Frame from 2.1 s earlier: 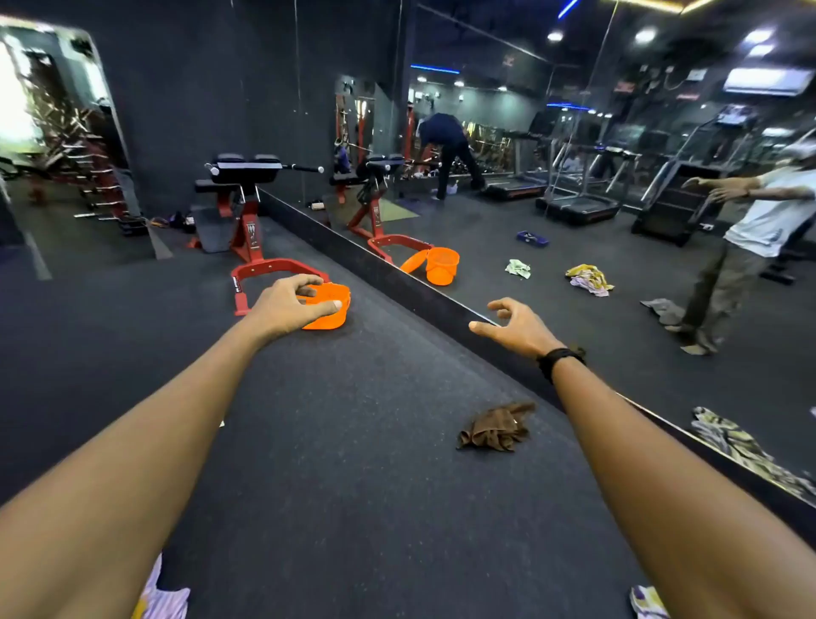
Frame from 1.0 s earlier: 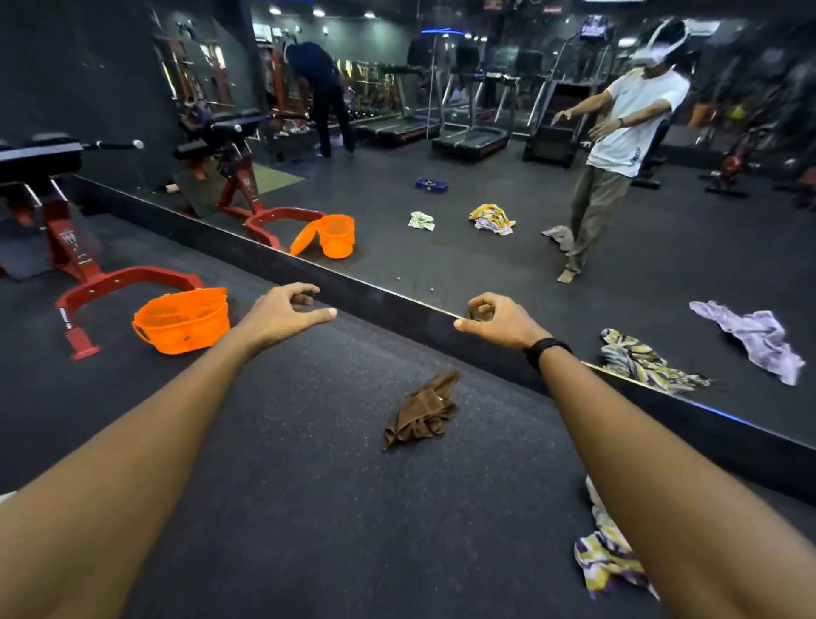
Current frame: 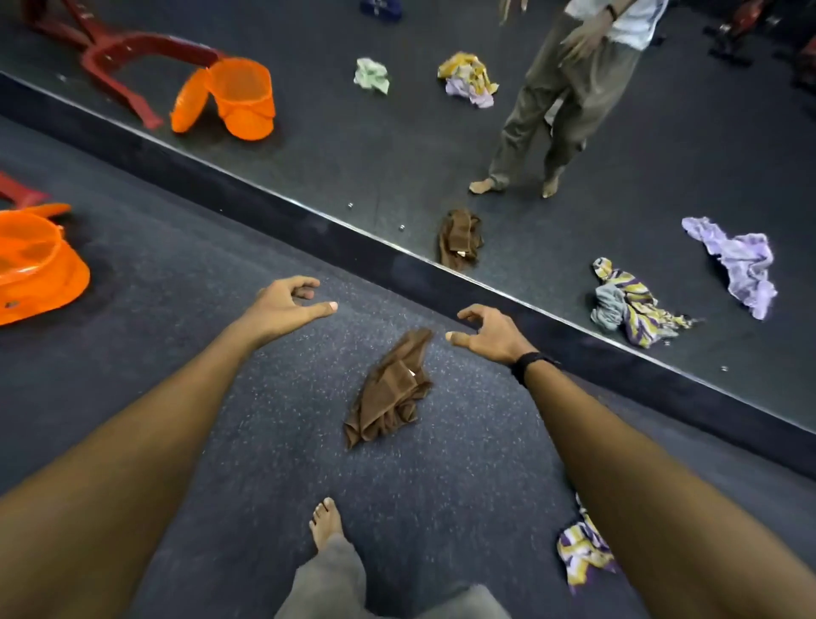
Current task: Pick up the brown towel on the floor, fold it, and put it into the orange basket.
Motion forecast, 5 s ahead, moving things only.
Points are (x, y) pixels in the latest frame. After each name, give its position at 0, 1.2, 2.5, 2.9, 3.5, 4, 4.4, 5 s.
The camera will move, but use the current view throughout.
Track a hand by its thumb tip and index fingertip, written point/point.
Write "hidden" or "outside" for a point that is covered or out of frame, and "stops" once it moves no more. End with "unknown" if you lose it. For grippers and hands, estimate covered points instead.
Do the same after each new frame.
brown towel: (390, 391) (386, 391) (383, 383) (373, 328) (150, 131) outside outside outside
left hand: (339, 303)/(323, 286) (368, 387)/(360, 380) (355, 373)/(348, 365) (307, 295)/(294, 286) outside outside outside outside
right hand: (442, 336)/(456, 319) (402, 386)/(414, 380) (397, 357)/(396, 352) (339, 264)/(343, 269) outside outside outside outside

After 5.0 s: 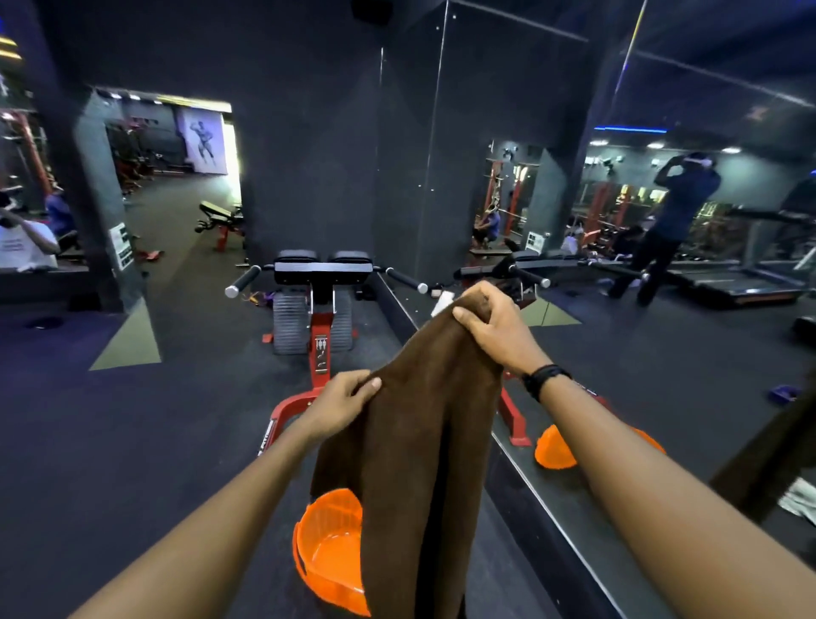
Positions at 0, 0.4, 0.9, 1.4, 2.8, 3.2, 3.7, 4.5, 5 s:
brown towel: (418, 453) (342, 398) (359, 367) (395, 355) (358, 376) (373, 378) (367, 363) (382, 317) (370, 346)
left hand: (381, 379)/(384, 392) (370, 308)/(361, 320) (326, 339)/(319, 329) (346, 333)/(343, 333) (377, 322)/(377, 319) (368, 301)/(374, 301) (324, 279)/(320, 277) (354, 284)/(351, 292) (351, 253)/(353, 272)
right hand: (446, 315)/(451, 305) (367, 325)/(374, 320) (393, 274)/(396, 278) (413, 271)/(421, 273) (388, 306)/(390, 303) (395, 345)/(398, 335) (414, 298)/(422, 295) (415, 289)/(420, 294) (428, 259)/(423, 277)

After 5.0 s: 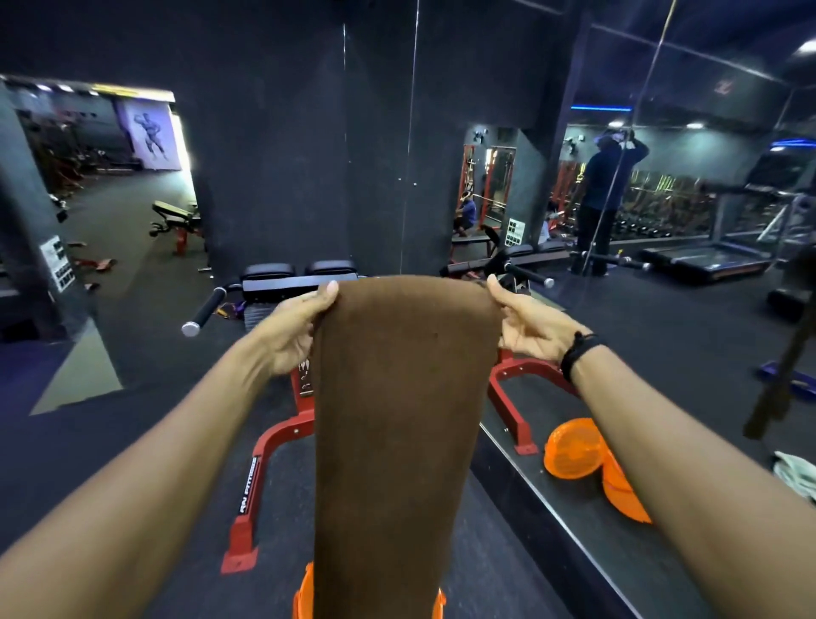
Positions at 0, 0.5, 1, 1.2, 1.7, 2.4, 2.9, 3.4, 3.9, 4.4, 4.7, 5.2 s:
brown towel: (395, 440) (407, 418) (393, 455) (391, 447) (393, 426) (402, 365) (402, 423) (401, 381) (400, 361) (388, 396) (405, 372) (402, 425)
left hand: (358, 309)/(358, 328) (358, 348)/(358, 347) (346, 364)/(348, 348) (339, 350)/(340, 341) (343, 357)/(340, 332) (364, 350)/(353, 337) (350, 395)/(334, 364) (350, 363)/(338, 326) (340, 307)/(323, 275) (339, 363)/(332, 349) (355, 370)/(349, 338) (360, 444)/(345, 375)
right hand: (467, 307)/(456, 326) (463, 349)/(452, 352) (461, 360)/(452, 356) (460, 354)/(452, 346) (464, 356)/(464, 326) (460, 359)/(456, 349) (459, 390)/(476, 350) (462, 376)/(466, 327) (474, 317)/(465, 304) (450, 367)/(452, 345) (456, 366)/(451, 340) (452, 444)/(452, 375)

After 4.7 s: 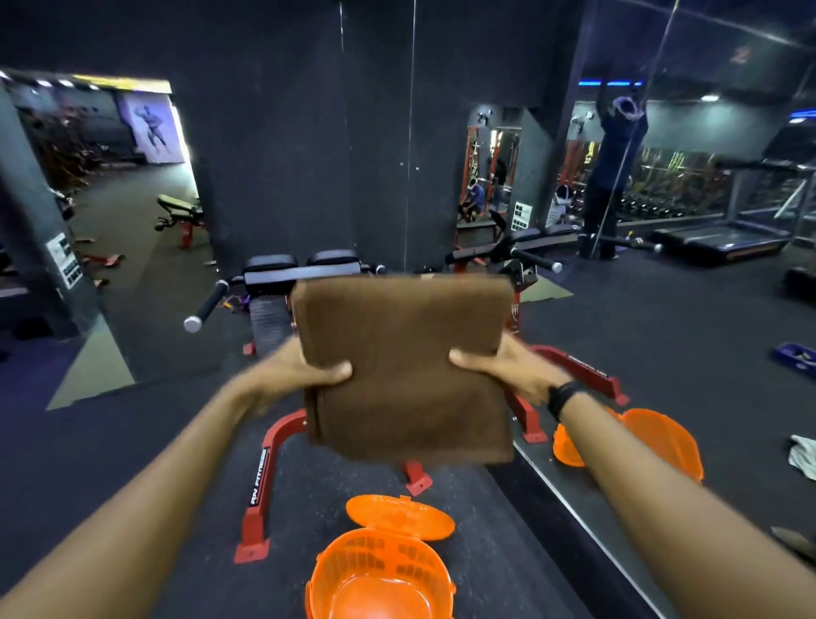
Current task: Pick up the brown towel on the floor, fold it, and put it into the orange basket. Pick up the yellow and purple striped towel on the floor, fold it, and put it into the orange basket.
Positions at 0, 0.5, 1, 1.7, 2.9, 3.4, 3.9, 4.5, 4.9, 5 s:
brown towel: (405, 368) (405, 421) (416, 381) (384, 468) (381, 588) (381, 588) (381, 588) hidden hidden hidden
left hand: (351, 367)/(346, 333) (360, 442)/(345, 370) (362, 364)/(359, 359) (313, 436)/(311, 441) (355, 549)/(352, 543) (383, 413)/(377, 406) (415, 318)/(407, 306) (501, 353)/(505, 331) outside/(808, 580) outside
right hand: (458, 360)/(453, 333) (456, 440)/(456, 368) (473, 380)/(465, 358) (407, 451)/(415, 437) (405, 552)/(414, 542) (429, 412)/(439, 403) (473, 320)/(487, 308) (580, 392)/(624, 381) outside unknown

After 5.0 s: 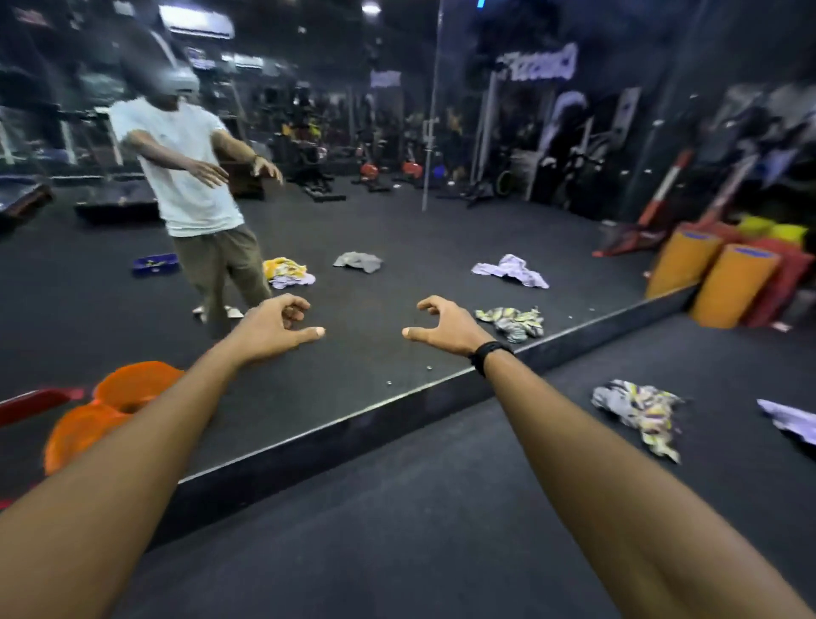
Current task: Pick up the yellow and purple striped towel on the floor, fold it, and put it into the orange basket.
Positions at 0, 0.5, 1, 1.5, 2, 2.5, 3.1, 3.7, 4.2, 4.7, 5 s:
yellow and purple striped towel: (650, 412) (650, 412) (650, 412) (650, 412) (650, 412) (650, 412) (650, 412) (650, 412) (644, 403) (683, 330) (709, 273)
left hand: (323, 335)/(310, 314) (591, 332)/(577, 314) (699, 320)/(684, 301) (698, 267)/(688, 254) (700, 260)/(692, 251) (723, 259)/(712, 252) (699, 288)/(689, 286) (660, 366)/(653, 365) (644, 388)/(638, 387) (674, 303)/(666, 301) (690, 238)/(681, 234)
right hand: (402, 333)/(418, 311) (677, 359)/(689, 343) (806, 343)/outside (776, 283)/(792, 275) (766, 272)/(779, 267) (770, 270)/(777, 268) (739, 305)/(744, 307) (677, 394)/(679, 397) (664, 410)/(664, 412) (700, 302)/(703, 303) (721, 224)/(728, 227)

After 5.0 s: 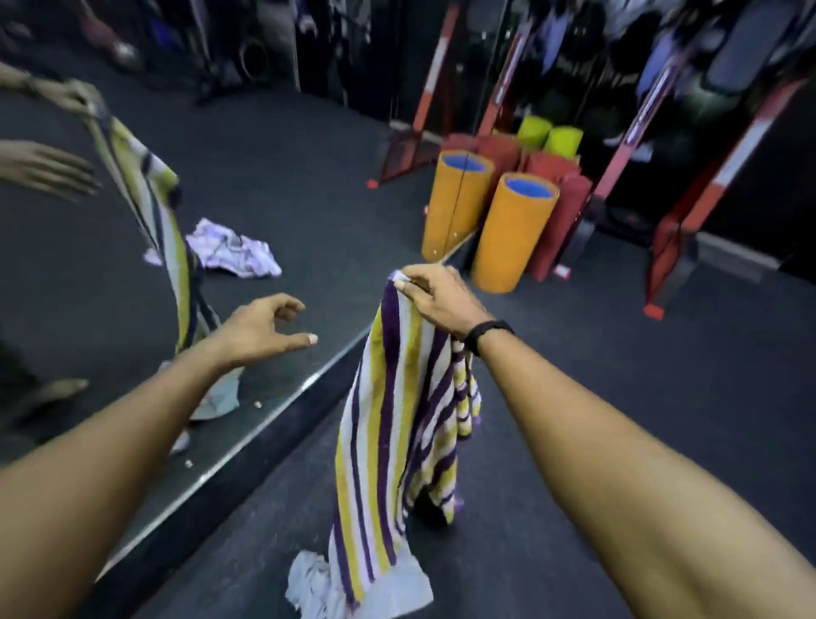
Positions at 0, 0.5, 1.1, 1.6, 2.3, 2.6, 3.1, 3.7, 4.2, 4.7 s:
yellow and purple striped towel: (398, 428) (349, 317) hidden hidden hidden hidden hidden hidden hidden hidden
left hand: (316, 342)/(305, 313) outside unknown
right hand: (400, 280)/(416, 297) outside unknown

